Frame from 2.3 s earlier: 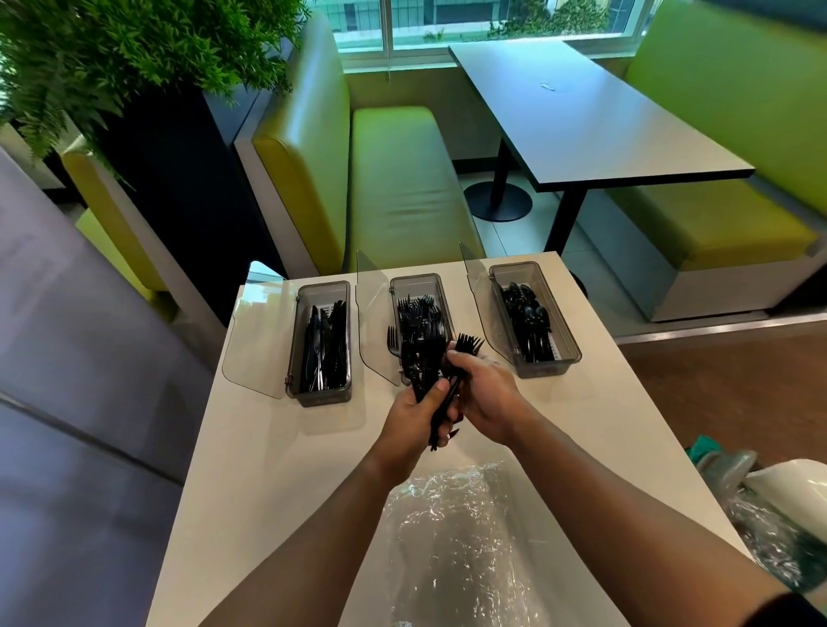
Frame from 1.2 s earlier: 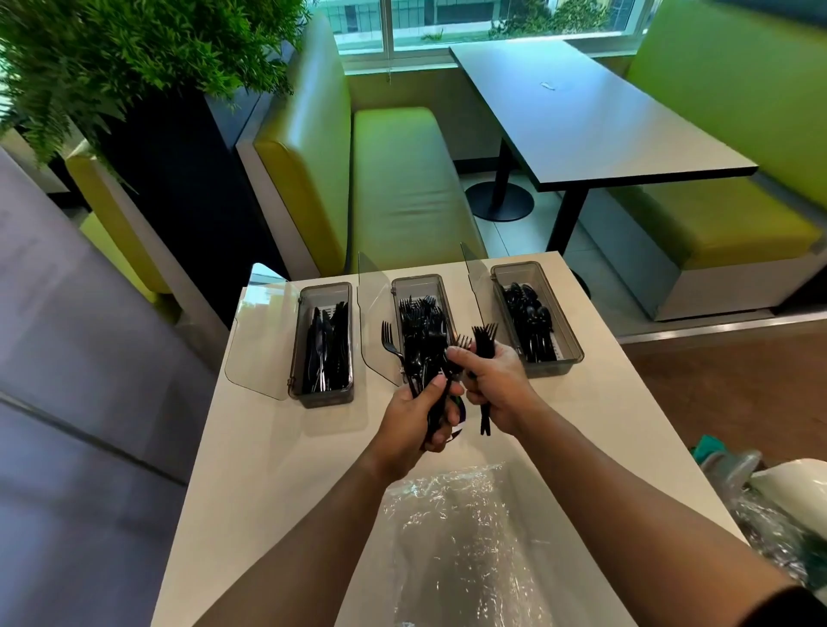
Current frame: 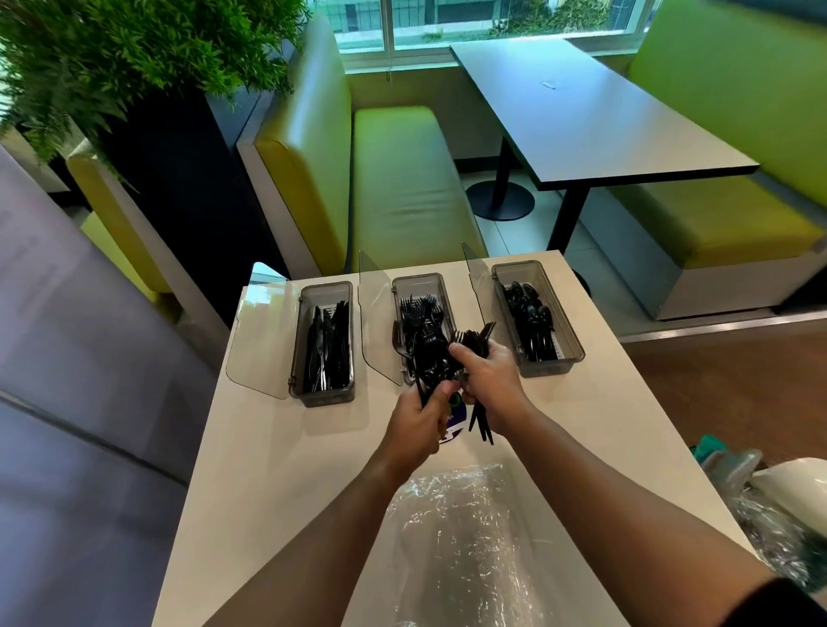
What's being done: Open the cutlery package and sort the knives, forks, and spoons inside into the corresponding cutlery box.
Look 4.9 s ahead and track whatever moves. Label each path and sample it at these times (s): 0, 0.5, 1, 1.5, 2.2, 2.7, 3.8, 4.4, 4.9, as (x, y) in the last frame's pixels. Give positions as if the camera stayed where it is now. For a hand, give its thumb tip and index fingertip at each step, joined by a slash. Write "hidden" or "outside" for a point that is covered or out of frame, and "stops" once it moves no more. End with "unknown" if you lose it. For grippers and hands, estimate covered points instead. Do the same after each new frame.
bunch of black plastic forks: (477, 381) (475, 368) (450, 319) (427, 334) stops
bunch of black plastic spoons: (429, 381) (418, 384) (392, 380) (383, 380) (448, 375) (527, 301) (535, 324) stops
single black plastic fork: (408, 362) (393, 369) (369, 363) (357, 372) (408, 362) (426, 364) (426, 335) hidden hidden
clear hinged spoon box lid: (483, 297) (483, 297) (483, 297) (483, 297) (483, 297) (483, 297) (483, 297) (483, 297) (504, 297)
left hand: (446, 380)/(457, 392) (425, 381)/(450, 401) (398, 376)/(419, 402) (379, 374)/(412, 392) (441, 371)/(459, 394) (445, 379)/(457, 404) (431, 338)/(430, 340) (491, 328)/(471, 303) (507, 326)/(493, 306)
right hand: (453, 345)/(455, 351) (452, 333)/(453, 338) (417, 297)/(424, 298) (408, 301)/(409, 301) (441, 348)/(433, 359) (508, 270)/(510, 287) (542, 318)/(539, 312) (559, 331)/(569, 308) (550, 364)/(569, 320)

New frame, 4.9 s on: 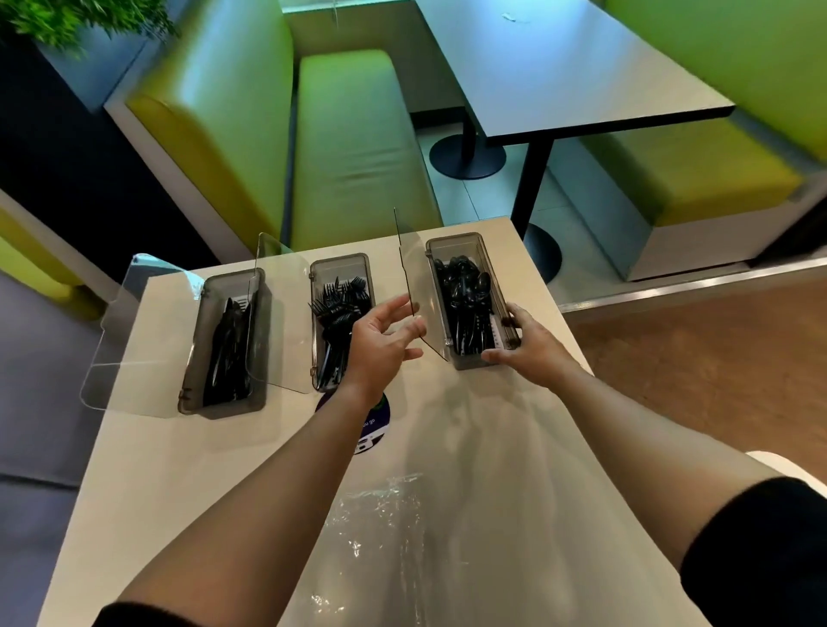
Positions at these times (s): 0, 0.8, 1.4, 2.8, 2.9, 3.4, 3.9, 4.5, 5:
clear hinged spoon box lid: (420, 286) (469, 282) (472, 295) stops
clear hinged fork box lid: (280, 317) (280, 317) (280, 317) (341, 311) (344, 314) stops
clear hinged knife box lid: (142, 337) (142, 337) (142, 337) (142, 337) (142, 337) (142, 337) (134, 333) (153, 340) (187, 331)
left hand: (420, 321)/(407, 296) (517, 331)/(468, 300) (466, 331)/(457, 314) (360, 370)/(353, 349) (365, 373)/(360, 354) (361, 376)/(356, 361) (139, 352)/(133, 348) (96, 400)/(86, 380) (162, 391)/(156, 376)
right hand: (480, 357)/(506, 303) (493, 357)/(505, 307) (518, 339)/(519, 305) (381, 377)/(377, 352) (384, 378)/(376, 353) (384, 370)/(387, 343) (279, 355)/(279, 337) (237, 399)/(255, 368) (235, 400)/(250, 362)

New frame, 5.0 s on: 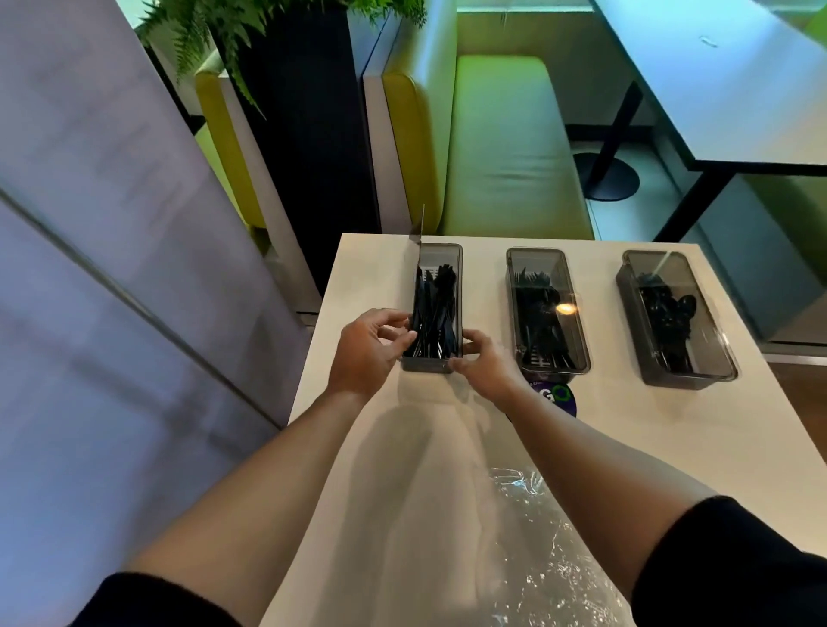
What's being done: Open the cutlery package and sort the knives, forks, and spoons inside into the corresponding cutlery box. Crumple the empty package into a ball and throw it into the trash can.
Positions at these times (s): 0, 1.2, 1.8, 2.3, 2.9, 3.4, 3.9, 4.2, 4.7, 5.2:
clear hinged knife box lid: (416, 287) (433, 300) stops
clear plastic cutlery package: (549, 553) (549, 553) (549, 553) (568, 567) (567, 532) (534, 490) (551, 484) (594, 457) (667, 460) (791, 478)
left hand: (412, 334)/(410, 320) (443, 360)/(447, 340) (522, 438)/(508, 410) (575, 588)/(546, 471) (566, 494)/(536, 480) (522, 432)/(527, 428) (575, 423)/(583, 428) (619, 450)/(602, 434) (660, 474)/(638, 455) (779, 465)/(789, 453)
right hand: (451, 358)/(462, 328) (464, 375)/(467, 340) (554, 420)/(551, 397) (633, 546)/(648, 477) (621, 473)/(610, 466) (566, 473)/(564, 463) (580, 470)/(588, 446) (631, 429)/(630, 428) (726, 443)/(692, 442) (819, 513)/outside

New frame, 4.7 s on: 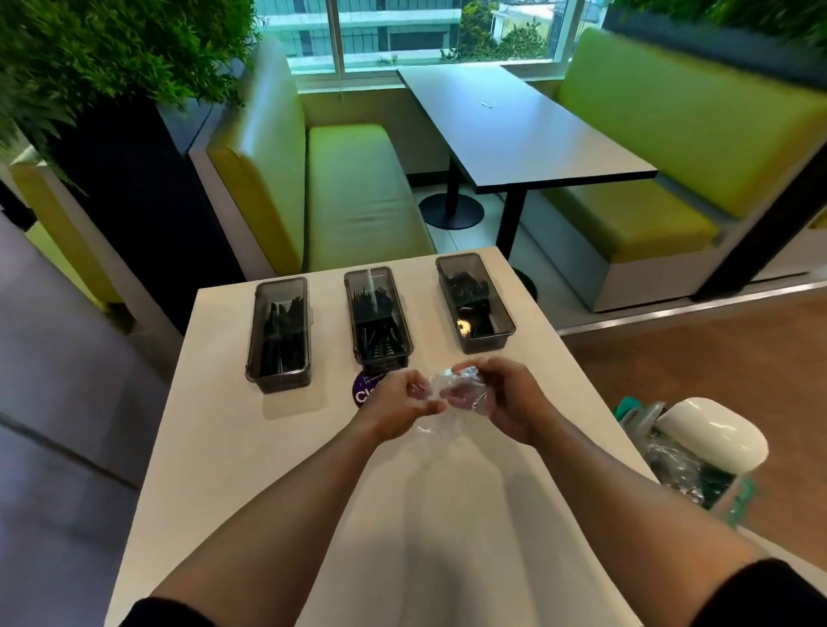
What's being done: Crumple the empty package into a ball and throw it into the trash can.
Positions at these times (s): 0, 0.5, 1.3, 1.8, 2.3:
clear plastic cutlery package: (452, 394) (532, 383) (680, 462) (678, 478) (698, 470)
left hand: (445, 404)/(431, 395) (519, 375)/(523, 365) (672, 474)/(676, 472) (664, 475)/(664, 474) (675, 483)/(677, 471)
right hand: (472, 366)/(454, 373) (545, 399)/(550, 392) (680, 473)/(674, 469) (664, 498)/(658, 479) (706, 509)/(687, 502)

